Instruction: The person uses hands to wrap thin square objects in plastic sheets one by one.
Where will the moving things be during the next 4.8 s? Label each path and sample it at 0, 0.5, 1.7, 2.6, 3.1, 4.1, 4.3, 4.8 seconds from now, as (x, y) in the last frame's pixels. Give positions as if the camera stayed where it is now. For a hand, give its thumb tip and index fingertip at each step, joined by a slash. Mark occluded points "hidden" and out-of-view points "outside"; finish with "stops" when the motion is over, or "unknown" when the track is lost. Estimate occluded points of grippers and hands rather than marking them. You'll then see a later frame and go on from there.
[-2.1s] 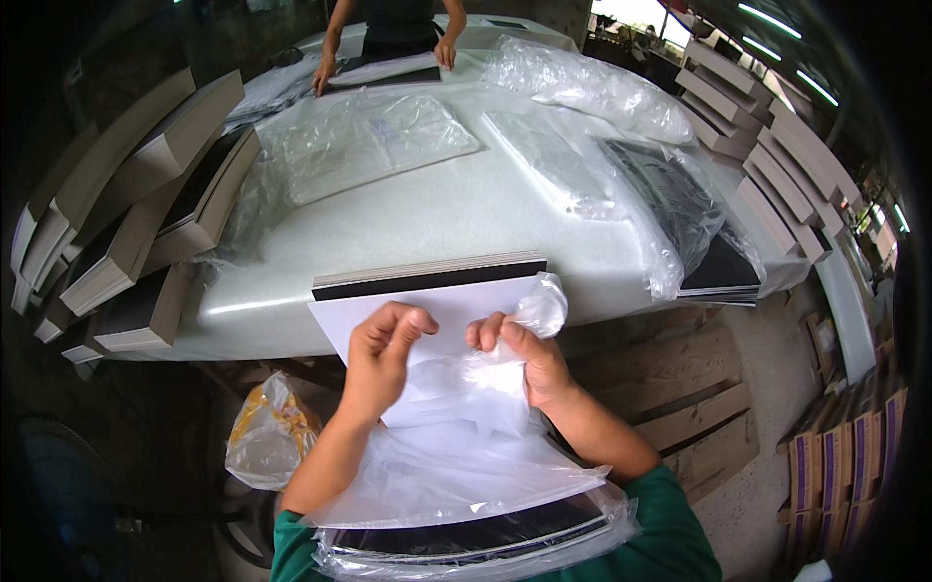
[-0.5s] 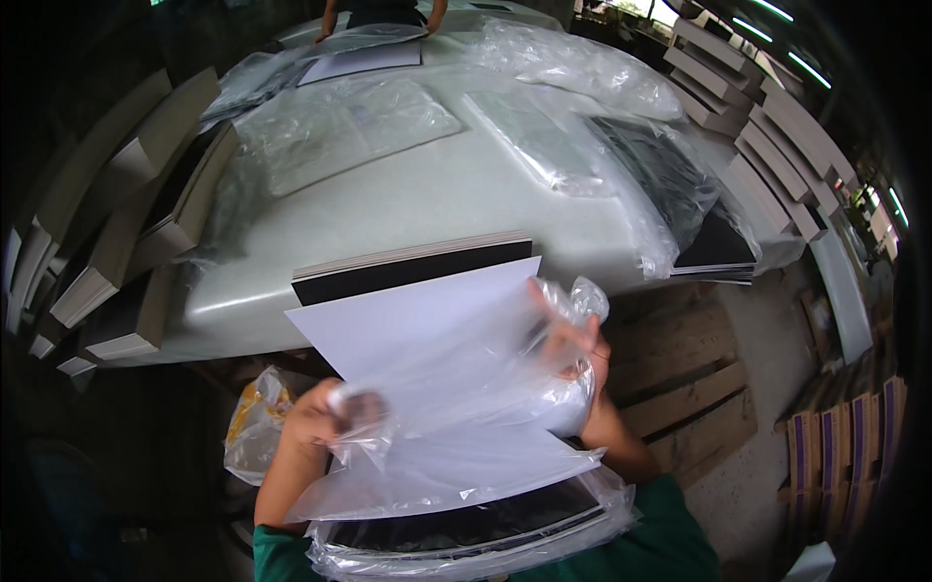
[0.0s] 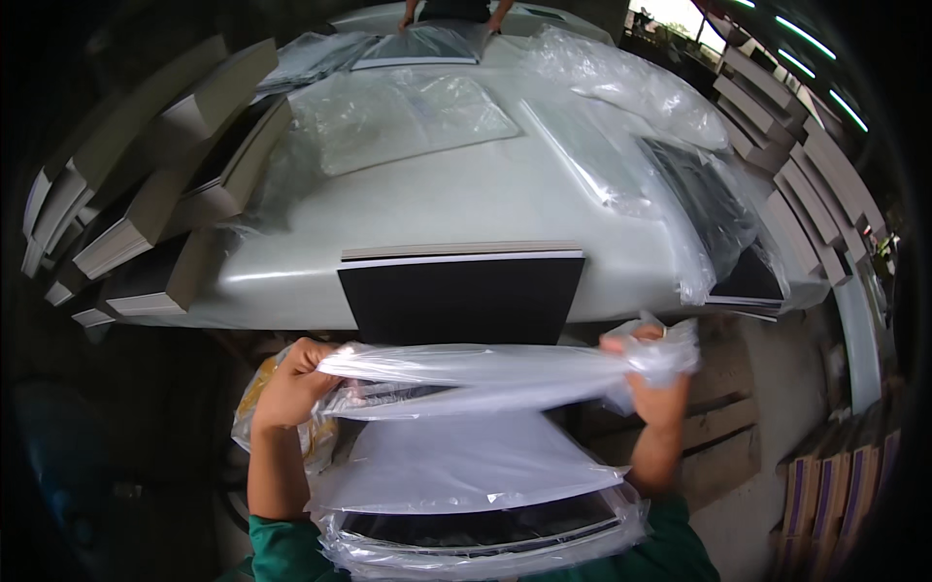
bunch of clear plastic bags: (667, 354) (552, 385) (531, 331) (571, 383) (639, 324) (651, 335) (577, 379) (628, 331)
black and white square board: (473, 390) (471, 470) (498, 494) stops
black and white square board: (463, 303) (463, 303) (463, 303) (463, 303) (463, 303) (486, 401) (468, 416) (456, 401)
clear plastic bag: (481, 375) (470, 470) (478, 487) stops
clear plastic bag: hidden hidden (487, 360) (454, 373) (507, 408) (487, 387) (468, 416) (456, 401)
left hand: (352, 369)/(358, 376) (385, 410)/(385, 410) (471, 337)/(468, 342) (366, 344)/(390, 373) (394, 391)/(409, 400) (361, 379)/(374, 376) (380, 398)/(390, 393) (362, 399)/(365, 388)
right hand: (607, 352)/(608, 323) (534, 392)/(531, 396) (504, 331)/(499, 313) (560, 406)/(552, 392) (615, 347)/(579, 320) (611, 364)/(607, 349) (565, 401)/(554, 394) (610, 336)/(598, 338)

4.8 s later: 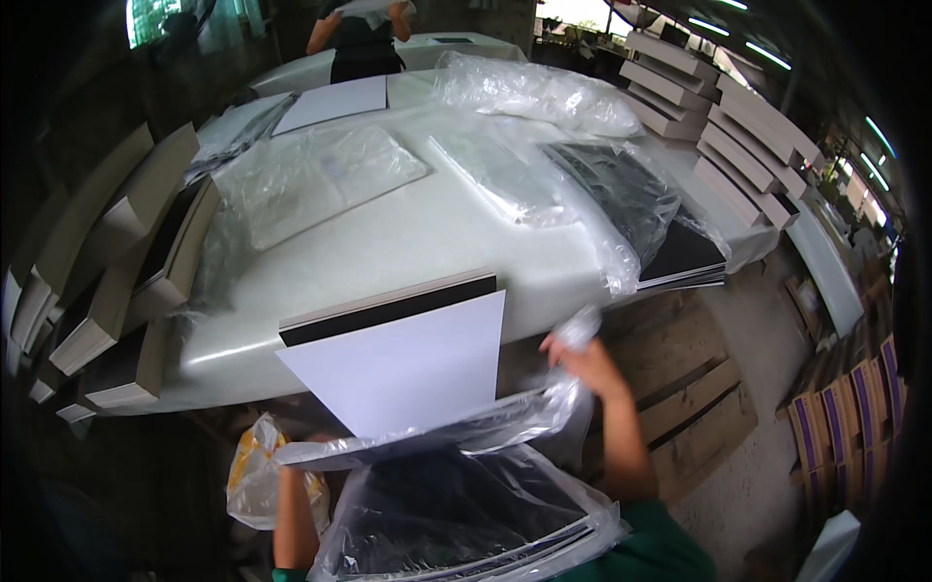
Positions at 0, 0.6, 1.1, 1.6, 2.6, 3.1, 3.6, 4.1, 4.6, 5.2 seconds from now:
bunch of clear plastic bags: (577, 338) (501, 354) (488, 339) (485, 343) (487, 350) (505, 348) (547, 371) (573, 343) (548, 377) (528, 408)
black and white square board: (430, 436) (439, 495) (439, 495) (439, 495) (439, 495) (439, 495) (439, 495) (439, 495) (439, 495) hidden
black and white square board: (408, 364) (408, 364) (408, 364) (408, 364) (408, 364) (408, 364) (408, 364) (408, 364) (403, 371) (445, 485)
clear plastic bag: (430, 436) (439, 495) (439, 495) (439, 495) (439, 495) (439, 495) (439, 495) (439, 495) (439, 495) hidden
clear plastic bag: hidden (451, 379) (443, 383) (456, 384) (443, 383) (452, 379) (424, 409) (471, 424) (399, 356) (445, 486)
left hand: (340, 449)/(342, 438) (424, 372)/(435, 380) (418, 371)/(424, 377) (428, 375)/(425, 383) (422, 369)/(420, 377) (418, 365)/(422, 365) (317, 388)/(354, 401) (368, 441)/(384, 438) (281, 375)/(284, 375) (365, 450)/(370, 448)
right hand: (559, 346)/(549, 350) (467, 365)/(448, 330) (459, 350)/(456, 337) (460, 346)/(460, 338) (463, 361)/(456, 349) (474, 362)/(465, 350) (533, 410)/(521, 393) (551, 383)/(512, 364) (524, 310)/(512, 290) (518, 420)/(511, 415)

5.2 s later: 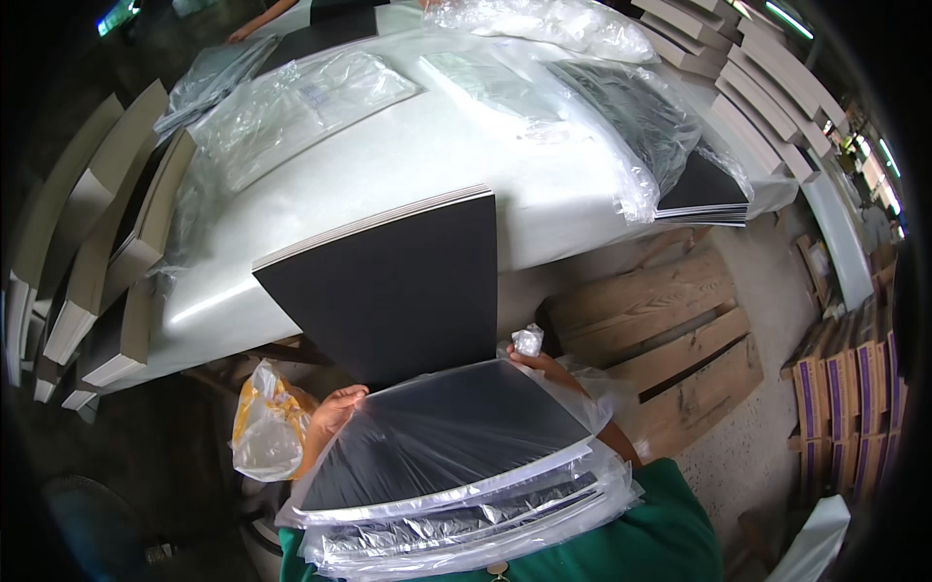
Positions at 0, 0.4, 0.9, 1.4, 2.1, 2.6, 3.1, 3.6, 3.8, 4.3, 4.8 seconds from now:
bunch of clear plastic bags: (529, 343) (574, 292) (454, 297) (453, 295) (453, 288) (462, 294) (498, 304) (556, 260) (550, 263) (572, 301) (538, 331)
black and white square board: (444, 429) (449, 452) stops
black and white square board: (400, 291) (400, 291) (400, 291) (400, 291) (400, 291) (400, 291) (400, 291) (400, 291) (400, 291) (391, 386) (409, 341)
clear plastic bag: (444, 429) (449, 452) stops
clear plastic bag: hidden hidden hidden (399, 334) (398, 328) (404, 329) (432, 356) (465, 343) (388, 347) (392, 383) (409, 341)
left hand: (360, 396)/(365, 393) (333, 398)/(336, 396) (415, 315)/(409, 307) (390, 311)/(402, 325) (397, 317)/(400, 316) (376, 311)/(383, 316) (289, 342)/(311, 329) (349, 386)/(362, 368) (237, 435)/(270, 381) (278, 408)/(279, 409) (347, 381)/(356, 380)
right hand: (518, 357)/(511, 351) (583, 262)/(541, 260) (430, 301)/(392, 271) (421, 301)/(419, 287) (422, 300)/(424, 297) (433, 309)/(423, 300) (504, 351)/(485, 353) (525, 307)/(499, 315) (503, 290)/(505, 279) (537, 312)/(535, 292) (520, 348)/(509, 348)

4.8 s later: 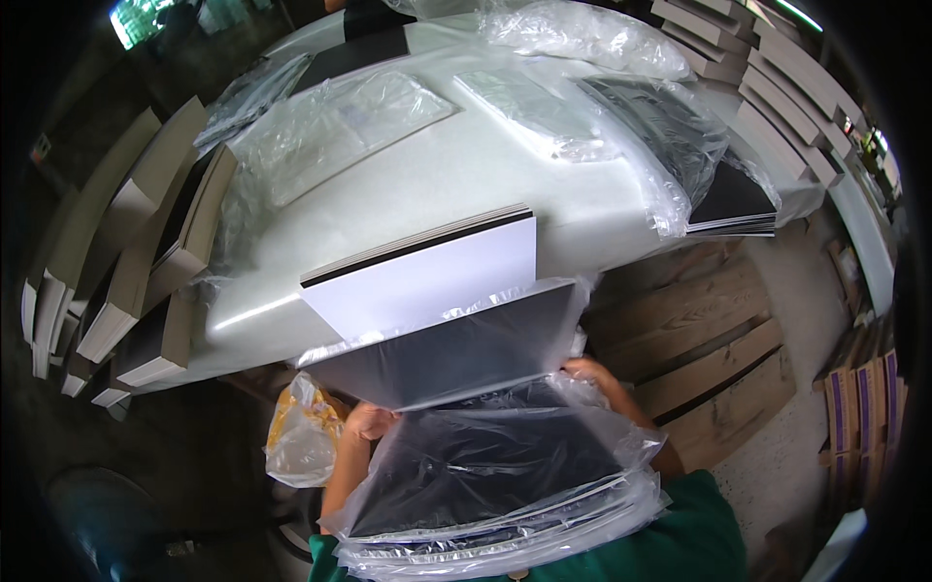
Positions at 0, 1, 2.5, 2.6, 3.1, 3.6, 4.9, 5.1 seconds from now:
bunch of clear plastic bags: (577, 346) (503, 315) (517, 306) (512, 324) (555, 311) (547, 289) (635, 313) (653, 326)
black and white square board: (451, 354) (477, 469) stops
black and white square board: (430, 284) (430, 284) (430, 284) (430, 284) (430, 284) (430, 284) (445, 388) (467, 406)
clear plastic bag: (451, 354) (477, 469) stops
clear plastic bag: hidden (473, 360) (474, 379) (452, 356) (454, 382) (489, 379) (442, 369) (468, 391)
left hand: (387, 390)/(396, 390) (454, 336)/(456, 334) (452, 346)/(451, 348) (391, 312)/(408, 323) (309, 334)/(332, 346) (443, 420)/(440, 417) (335, 384)/(343, 393) (360, 401)/(369, 402)
right hand: (559, 363)/(549, 363) (482, 315)/(438, 285) (486, 334)/(483, 336) (484, 358)/(481, 350) (531, 341)/(519, 336) (525, 316)/(512, 325) (595, 320)/(590, 288) (618, 358)/(601, 336)

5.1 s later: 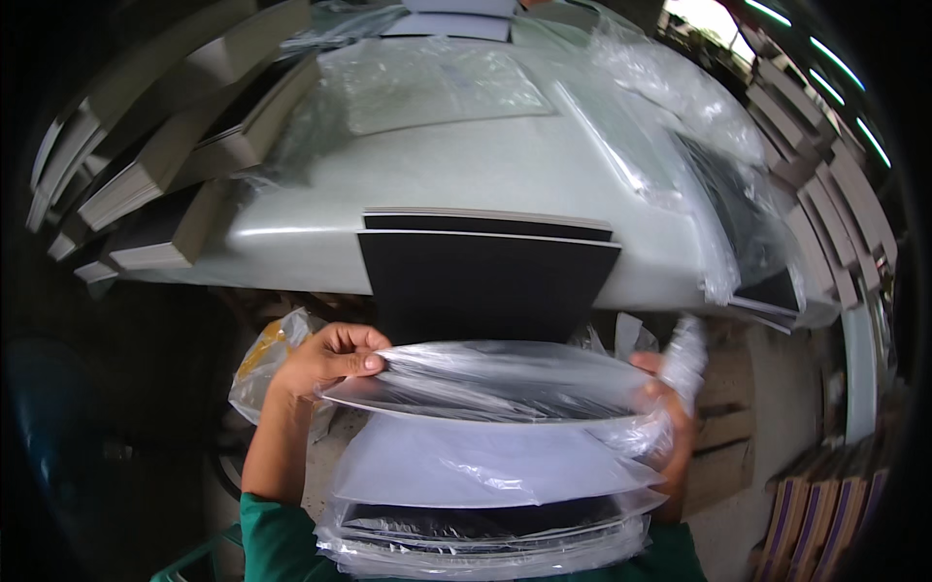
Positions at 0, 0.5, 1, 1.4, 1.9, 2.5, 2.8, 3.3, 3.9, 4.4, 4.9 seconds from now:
bunch of clear plastic bags: (679, 371) (561, 369) (565, 357) (566, 346) (581, 326) (579, 323) (586, 324) (652, 341) (632, 348) (648, 350) (652, 365)
black and white square board: (492, 396) (463, 459) (503, 490) stops
black and white square board: (488, 291) (488, 291) (488, 291) (488, 291) (488, 291) (488, 291) (488, 291) (488, 291) (488, 291) (488, 291) (477, 329)
clear plastic bag: (495, 381) (463, 459) (503, 490) stops
clear plastic bag: hidden hidden hidden (518, 326) (524, 367) (512, 368) (513, 369) (540, 413) (513, 377) (506, 340) (481, 336)
left hand: (379, 360)/(385, 363) (397, 368)/(398, 371) (528, 361)/(520, 343) (488, 309)/(477, 309) (511, 345)/(505, 324) (495, 328)/(493, 342) (496, 334)/(494, 339) (433, 385)/(455, 397) (408, 386)/(427, 380) (301, 370)/(344, 295) (345, 323)/(350, 284)
right hand: (640, 391)/(629, 367) (542, 374)/(544, 366) (582, 328)/(498, 283) (555, 322)/(504, 286) (539, 341)/(529, 335) (535, 333)/(531, 325) (541, 331)/(536, 330) (601, 381)/(601, 354) (617, 344)/(577, 322) (618, 351)/(600, 304) (624, 317)/(622, 286)

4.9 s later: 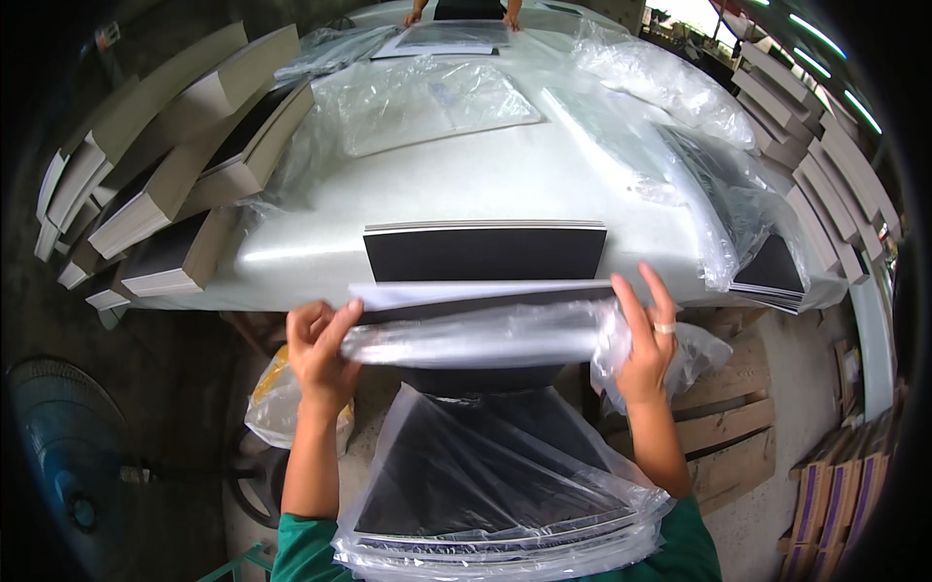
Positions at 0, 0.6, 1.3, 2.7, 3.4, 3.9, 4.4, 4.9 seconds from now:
bunch of clear plastic bags: (655, 356) (648, 367) (642, 355) (583, 331) (615, 330) (663, 325) (677, 344) (576, 367)
black and white square board: (481, 335) (499, 396) (497, 466) (497, 466) (497, 466) (497, 466) (497, 466) hidden
black and white square board: (437, 292) (437, 292) (437, 292) (437, 292) (437, 292) (437, 292) (499, 393) (484, 447)
clear plastic bag: (481, 338) (506, 387) (497, 466) (497, 466) (497, 466) (497, 466) (497, 466) hidden
clear plastic bag: hidden hidden hidden (525, 344) (490, 371) (487, 357) (508, 379) (485, 447)
left hand: (354, 338)/(355, 299) (381, 367)/(392, 359) (398, 402)/(399, 396) (474, 312)/(480, 325) (359, 342)/(396, 330) (328, 373)/(358, 334) (389, 363)/(394, 358) (410, 387)/(410, 387)
right hand: (624, 312)/(618, 281) (632, 379)/(613, 359) (631, 338)/(607, 333) (547, 349)/(527, 344) (595, 356)/(571, 357) (618, 302)/(630, 316) (640, 365)/(626, 353) (562, 371)/(557, 370)

